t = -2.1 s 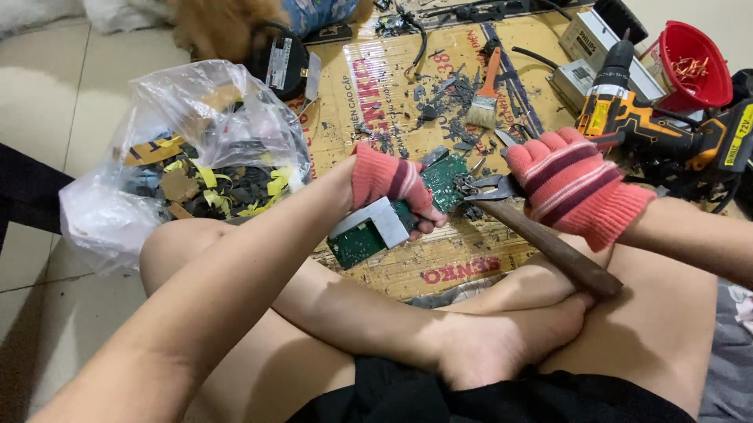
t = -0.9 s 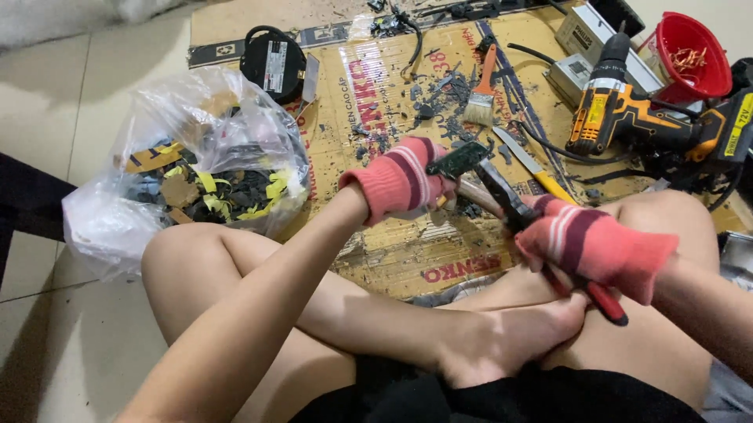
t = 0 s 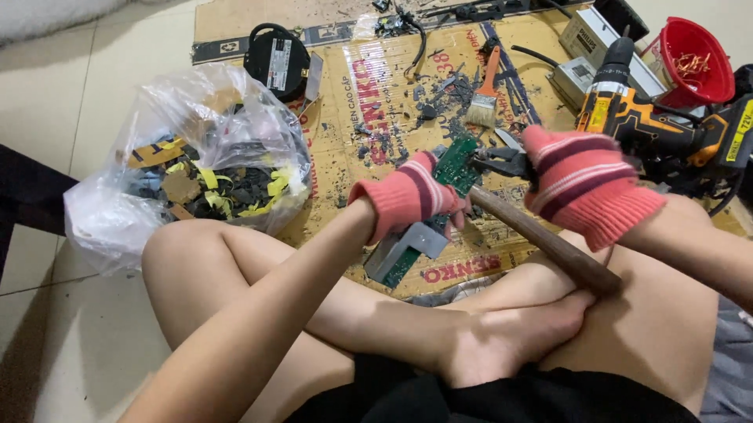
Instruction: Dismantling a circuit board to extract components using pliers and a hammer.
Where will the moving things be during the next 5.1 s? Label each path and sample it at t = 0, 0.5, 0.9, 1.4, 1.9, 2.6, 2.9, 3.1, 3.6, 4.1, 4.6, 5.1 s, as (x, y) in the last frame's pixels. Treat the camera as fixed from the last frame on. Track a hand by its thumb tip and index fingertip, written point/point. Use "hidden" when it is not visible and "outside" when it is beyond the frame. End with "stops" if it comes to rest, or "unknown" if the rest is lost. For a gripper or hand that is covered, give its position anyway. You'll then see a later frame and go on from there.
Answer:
green circuit board with metal bracket: (428, 216) (461, 149) (453, 166) (420, 191) (421, 196) (405, 228) (422, 153) (434, 149) (422, 182) (430, 169) (412, 204) (410, 205)
red and black pliers: (532, 168) (509, 223) (482, 247) (517, 164) (496, 148) (483, 183) (473, 207) (475, 224) (511, 244) (508, 235) (475, 280) (470, 278)
left hand: (462, 205)/(450, 187) (444, 189)/(449, 166) (428, 163)/(442, 137) (446, 187)/(433, 171) (447, 171)/(426, 154) (433, 219)/(429, 188) (430, 164)/(435, 150) (432, 170)/(441, 145) (407, 173)/(417, 168) (411, 171)/(424, 151) (398, 197)/(421, 184) (404, 201)/(422, 185)
right hand: (538, 192)/(539, 162) (496, 229)/(475, 214) (474, 244)/(466, 217) (503, 184)/(512, 163) (498, 173)/(501, 151) (476, 201)/(477, 175) (455, 209)/(433, 195) (460, 238)/(454, 208) (503, 252)/(476, 230) (495, 246)/(490, 228) (458, 260)/(451, 260) (458, 275)/(460, 263)

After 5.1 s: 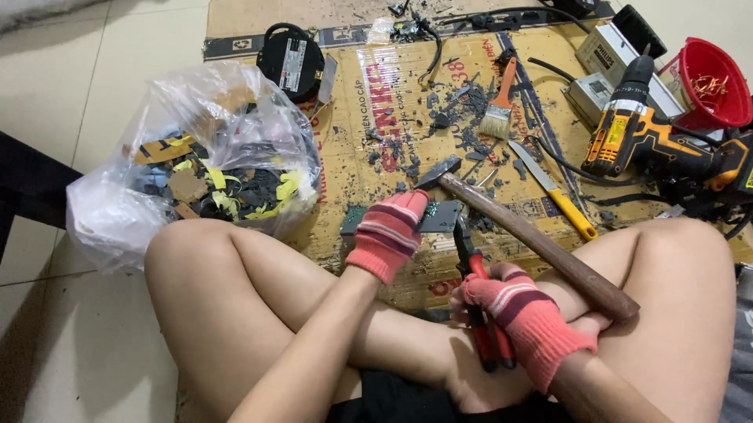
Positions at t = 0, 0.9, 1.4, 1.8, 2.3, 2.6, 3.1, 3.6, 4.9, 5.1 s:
green circuit board with metal bracket: (421, 217) (439, 215) (471, 165) (494, 154) (453, 204) (379, 206) (386, 196) (440, 200) (375, 199) (375, 199)
red and black pliers: (480, 294) (499, 289) (522, 238) (544, 227) (508, 205) (528, 208) (503, 236) (525, 208) (497, 268) (497, 268)
left hand: (415, 213)/(433, 198) (425, 204)/(434, 185) (458, 179)/(460, 161) (485, 175)/(480, 158) (468, 193)/(457, 182) (403, 185)/(384, 178) (404, 162)/(393, 162) (467, 172)/(469, 183) (468, 231)/(473, 216) (456, 234)/(462, 224)
right hand: (468, 290)/(470, 278) (502, 300)/(496, 280) (524, 256)/(515, 251) (546, 245)/(529, 232) (507, 232)/(510, 232) (528, 237)/(536, 234) (512, 262)/(497, 250) (520, 244)/(527, 232) (497, 294)/(511, 284) (502, 295)/(518, 285)

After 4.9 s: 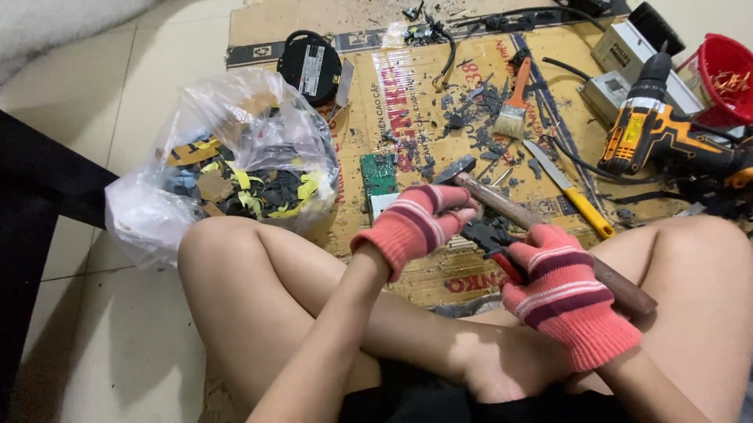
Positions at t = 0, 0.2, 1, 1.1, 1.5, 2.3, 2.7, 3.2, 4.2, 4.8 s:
red and black pliers: (506, 258) (506, 259) (507, 273) (511, 271) (529, 260) (489, 271) (492, 269) (499, 271) (500, 267) (487, 259)
small copper wire coil component: hidden hidden hidden hidden hidden (436, 181) (430, 186) (432, 195) (434, 211) (431, 201)
left hand: (476, 220)/(481, 205) (464, 222)/(470, 213) (444, 230)/(448, 218) (437, 223)/(442, 217) (430, 204)/(429, 204) (450, 179)/(438, 186) (436, 191)/(435, 196) (426, 209)/(430, 207) (433, 206)/(432, 210) (443, 210)/(429, 202)
right hand: (505, 284)/(519, 275) (510, 285)/(527, 276) (524, 305)/(511, 278) (532, 307)/(515, 283) (532, 291)/(518, 265) (506, 295)/(503, 273) (503, 296)/(502, 281) (509, 302)/(502, 283) (509, 298)/(499, 275) (507, 288)/(480, 266)

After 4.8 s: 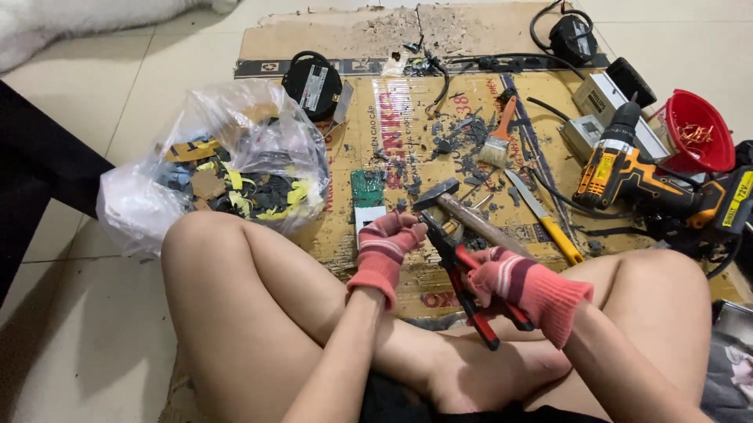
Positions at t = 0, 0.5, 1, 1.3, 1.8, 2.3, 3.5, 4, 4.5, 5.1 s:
red and black pliers: (467, 273) (473, 279) (472, 272) (476, 269) (496, 245) (461, 263) (466, 290) stops
small copper wire coil component: (418, 217) (424, 222) (422, 212) (419, 214) (422, 185) (418, 194) (444, 250) (443, 240) (443, 242) (446, 236)
left hand: (429, 226)/(415, 219) (431, 224)/(421, 216) (426, 215)/(428, 210) (422, 213)/(425, 211) (423, 194)/(419, 182) (431, 201)/(422, 185) (441, 256)/(445, 253) (447, 248)/(451, 247) (442, 249)/(444, 244) (439, 232)/(439, 230)
right hand: (484, 299)/(460, 279) (495, 300)/(466, 289) (483, 288)/(466, 281) (490, 283)/(473, 279) (497, 284)/(486, 269) (467, 294)/(463, 287) (456, 256)/(452, 257) (449, 237)/(449, 241) (444, 242)/(450, 242) (455, 235)/(451, 238)

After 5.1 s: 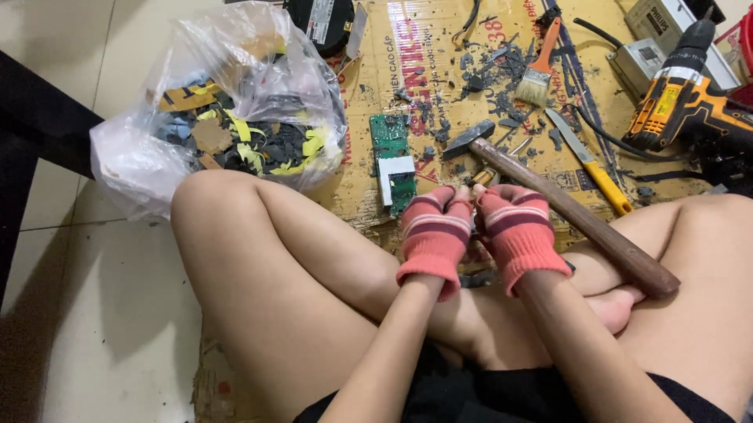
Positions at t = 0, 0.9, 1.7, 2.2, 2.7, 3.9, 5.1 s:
small copper wire coil component: (472, 195) (478, 187) (473, 193) (474, 194) (470, 197) (487, 187) (496, 206)
left hand: (464, 191)/(464, 189) (495, 189)/(488, 200) (477, 183)/(466, 187) (476, 191)/(465, 195) (479, 190)/(466, 194) (492, 189)/(477, 196) (485, 225)/(497, 201)
right hand: (481, 194)/(476, 197) (480, 189)/(463, 200) (483, 195)/(466, 201) (478, 194)/(474, 212) (480, 191)/(485, 205) (489, 203)/(483, 200) (504, 225)/(490, 221)

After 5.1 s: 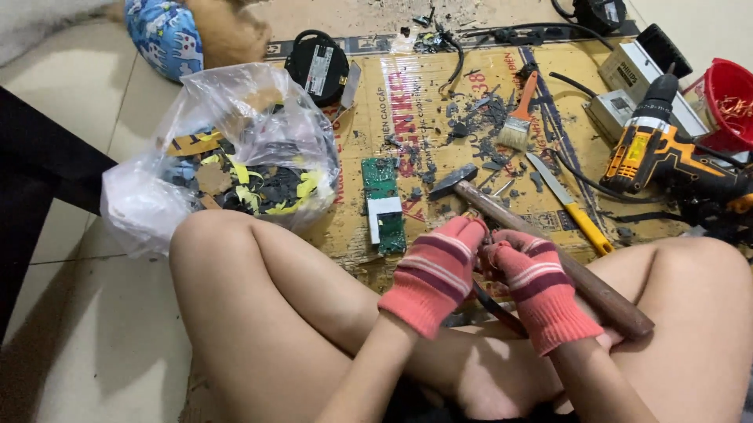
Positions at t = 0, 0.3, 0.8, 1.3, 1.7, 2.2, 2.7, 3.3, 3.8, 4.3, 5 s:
small copper wire coil component: (484, 235) (487, 244) (477, 237) (463, 223) (472, 225) (475, 221) (510, 236) (490, 229) (488, 226) (494, 219) hidden
left hand: (473, 253)/(483, 230) (468, 272)/(478, 249) (465, 241)/(471, 237) (464, 228)/(462, 234) (464, 226)/(472, 242) (466, 213)/(476, 222) (507, 224)/(513, 239) (485, 223)/(492, 232) (486, 214)/(490, 207) (490, 207)/(473, 226) (413, 211)/(424, 226)
right hand: (492, 252)/(479, 249) (497, 250)/(488, 258) (483, 244)/(484, 247) (458, 221)/(466, 240) (474, 225)/(479, 237) (475, 223)/(478, 234) (499, 241)/(503, 251) (486, 249)/(474, 242) (491, 242)/(479, 245) (489, 230)/(488, 245) (470, 257)/(480, 245)

